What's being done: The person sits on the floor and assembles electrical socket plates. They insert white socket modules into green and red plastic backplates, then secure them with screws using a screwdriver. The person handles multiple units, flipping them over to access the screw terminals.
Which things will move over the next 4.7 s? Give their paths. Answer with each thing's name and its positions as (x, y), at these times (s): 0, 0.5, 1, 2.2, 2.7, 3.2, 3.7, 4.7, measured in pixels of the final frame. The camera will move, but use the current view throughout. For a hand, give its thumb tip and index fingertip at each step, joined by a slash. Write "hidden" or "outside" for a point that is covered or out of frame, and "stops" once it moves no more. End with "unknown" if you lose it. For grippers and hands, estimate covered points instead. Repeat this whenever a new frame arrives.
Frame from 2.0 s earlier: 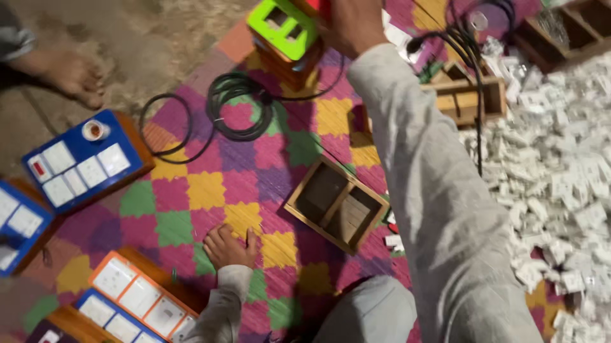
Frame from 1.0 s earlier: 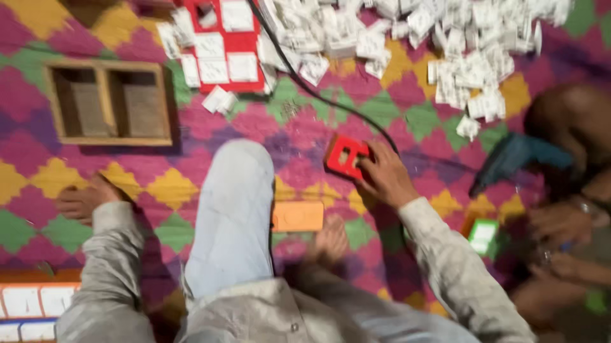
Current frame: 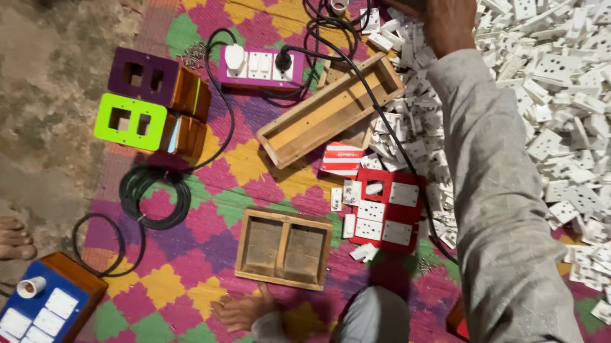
red plastic faceplate: (463, 329) (463, 329) (463, 329) hidden (434, 312) (420, 294) (424, 293) (418, 225)
small orange wooden box: (455, 319) (455, 319) (455, 319) (484, 334) (466, 318) (458, 309) (466, 314) (509, 330)
wooden two-compartment tray of screws: (403, 5) (477, 180) (560, 328) (579, 317) stops
left hand: (264, 265)/(218, 296) (244, 284)/(195, 315) (228, 282)/(188, 300) (551, 312)/(546, 307) outside/(568, 318) (542, 310)/(518, 300) (508, 282)/(494, 292) (484, 232)/(486, 234)
right hand: (425, 20)/(429, 10) (567, 223)/(559, 214) outside outside outside/(503, 332) outside/(518, 333) outside/(511, 342) unknown

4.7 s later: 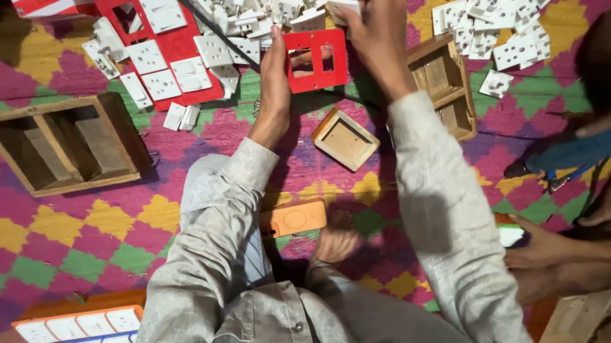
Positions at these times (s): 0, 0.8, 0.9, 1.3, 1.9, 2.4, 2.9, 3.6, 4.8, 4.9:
red plastic faceplate: (314, 60) (356, 110) (356, 112) (343, 84) (368, 98) (372, 106) (373, 105) (373, 107) (352, 78) (352, 78)
white socket module: hidden (365, 114) (361, 114) (343, 86) (362, 98) (367, 105) (371, 105) (371, 106) (349, 78) (350, 78)
left hand: (277, 31)/(307, 35) (363, 100)/(367, 91) (366, 102)/(366, 89) (348, 71)/(336, 57) (358, 82)/(359, 66) (365, 93)/(365, 76) (368, 94)/(367, 76) (368, 95)/(367, 77) (343, 67)/(339, 49) (346, 64)/(341, 48)

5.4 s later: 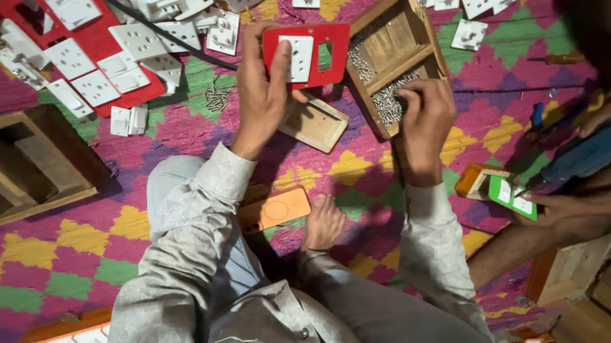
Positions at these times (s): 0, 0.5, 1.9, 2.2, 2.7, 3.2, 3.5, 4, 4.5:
red plastic faceplate: (306, 56) (326, 73) (331, 74) (308, 52) (307, 55) (313, 58) (323, 64) (326, 69) (329, 72)
white socket module: (295, 59) (316, 76) (319, 76) (296, 54) (295, 58) (301, 61) (311, 67) (314, 71) (320, 75)
small metal screw: hidden hidden hidden hidden hidden (400, 92) (362, 77) (340, 82) (326, 78)
left hand: (284, 45)/(277, 23) (307, 63)/(300, 44) (307, 67)/(307, 48) (281, 47)/(278, 26) (283, 47)/(278, 27) (289, 52)/(286, 31) (301, 57)/(297, 34) (305, 61)/(303, 40) (311, 68)/(306, 46)
right hand: (407, 89)/(408, 89) (332, 72)/(336, 68) (381, 84)/(385, 85) (418, 94)/(422, 90) (393, 95)/(394, 92) (405, 91)/(415, 96) (377, 79)/(371, 67) (342, 85)/(352, 77) (330, 81)/(336, 72)

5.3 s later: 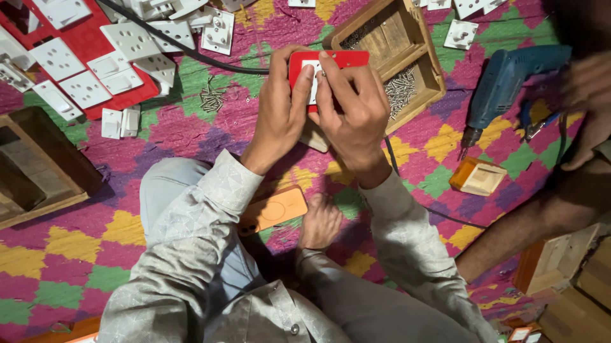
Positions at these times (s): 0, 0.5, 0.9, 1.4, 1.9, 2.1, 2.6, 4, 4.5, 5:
red plastic faceplate: (327, 78) (324, 79) (326, 81) (329, 84) (328, 81) (328, 77) (349, 91) (268, 34) (288, 45) (296, 50)
white socket module: (313, 81) (312, 82) (316, 83) (319, 87) (315, 84) (317, 82) (332, 87) (276, 54) (291, 67) (299, 71)
small metal screw: (321, 72) (315, 68) (325, 73) (336, 79) (322, 73) (321, 79) hidden hidden hidden hidden
left hand: (308, 69)/(301, 48) (306, 70)/(301, 50) (308, 72)/(305, 54) (310, 74)/(307, 55) (313, 76)/(306, 53) (315, 80)/(308, 56) (338, 101)/(320, 45) (221, 32)/(299, 31) (242, 41)/(314, 44) (253, 48)/(310, 45)
right hand: (324, 75)/(324, 56) (319, 73)/(322, 61) (328, 77)/(333, 71) (337, 79)/(349, 69) (328, 81)/(332, 67) (328, 81)/(332, 70) (360, 74)/(361, 66) (366, 60)/(361, 52) (369, 64)/(369, 52) (324, 74)/(323, 65)

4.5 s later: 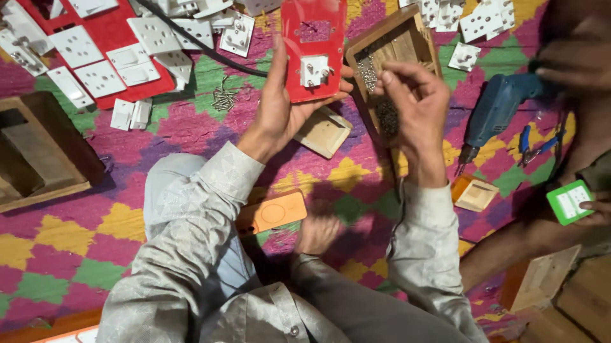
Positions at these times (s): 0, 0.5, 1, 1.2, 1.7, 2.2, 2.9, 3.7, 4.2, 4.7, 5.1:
red plastic faceplate: (313, 50) (320, 55) (319, 57) (319, 57) (321, 56) (318, 55) (314, 51) (301, 45) (312, 69) (321, 70) (331, 78)
white socket module: (314, 71) (321, 76) (319, 78) (319, 78) (319, 78) (318, 77) (315, 73) (303, 62) (313, 92) (319, 88) (327, 96)
small metal screw: hidden hidden hidden hidden hidden hidden hidden hidden hidden (408, 105) (380, 103)
left hand: (272, 41)/(336, 51) (280, 49)/(333, 52) (278, 48)/(332, 48) (278, 48)/(333, 47) (277, 47)/(327, 42) (277, 45)/(335, 49) (272, 43)/(332, 48) (263, 37)/(318, 35) (317, 69)/(318, 59) (331, 79)/(316, 36) (339, 93)/(326, 53)
right hand: (386, 75)/(386, 63) (345, 80)/(345, 72) (339, 81)/(345, 74) (336, 85)/(350, 75) (341, 82)/(341, 73) (327, 92)/(347, 78) (327, 101)/(347, 78) (388, 87)/(396, 80) (391, 111)/(393, 108) (409, 107)/(418, 109) (388, 107)/(389, 96)

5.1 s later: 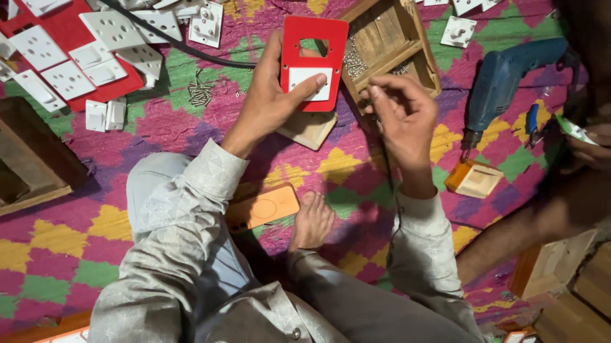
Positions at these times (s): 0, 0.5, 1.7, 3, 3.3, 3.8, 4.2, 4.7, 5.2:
red plastic faceplate: (312, 64) (311, 62) (242, 29) (296, 43) (295, 44) (321, 64) (331, 92) (262, 17) (274, 39)
white socket module: (310, 84) (309, 83) (247, 38) (296, 66) (296, 66) (332, 79) (334, 98) (264, 20) (270, 26)
small metal screw: (368, 88) (351, 82) hidden (311, 68) hidden hidden hidden hidden hidden
left hand: (322, 79)/(305, 37) (320, 78)/(300, 40) (258, 28)/(222, 2) (306, 62)/(285, 15) (305, 62)/(280, 10) (336, 128)/(330, 62) (338, 139)/(341, 80) (241, 38)/(262, 8) (217, 16)/(284, 5)
right hand: (377, 91)/(377, 79) (356, 88)/(356, 81) (318, 79)/(312, 70) (320, 65)/(325, 63) (316, 59)/(329, 50) (360, 58)/(354, 46) (356, 74)/(353, 63) (351, 55)/(357, 35) (358, 41)/(366, 35)

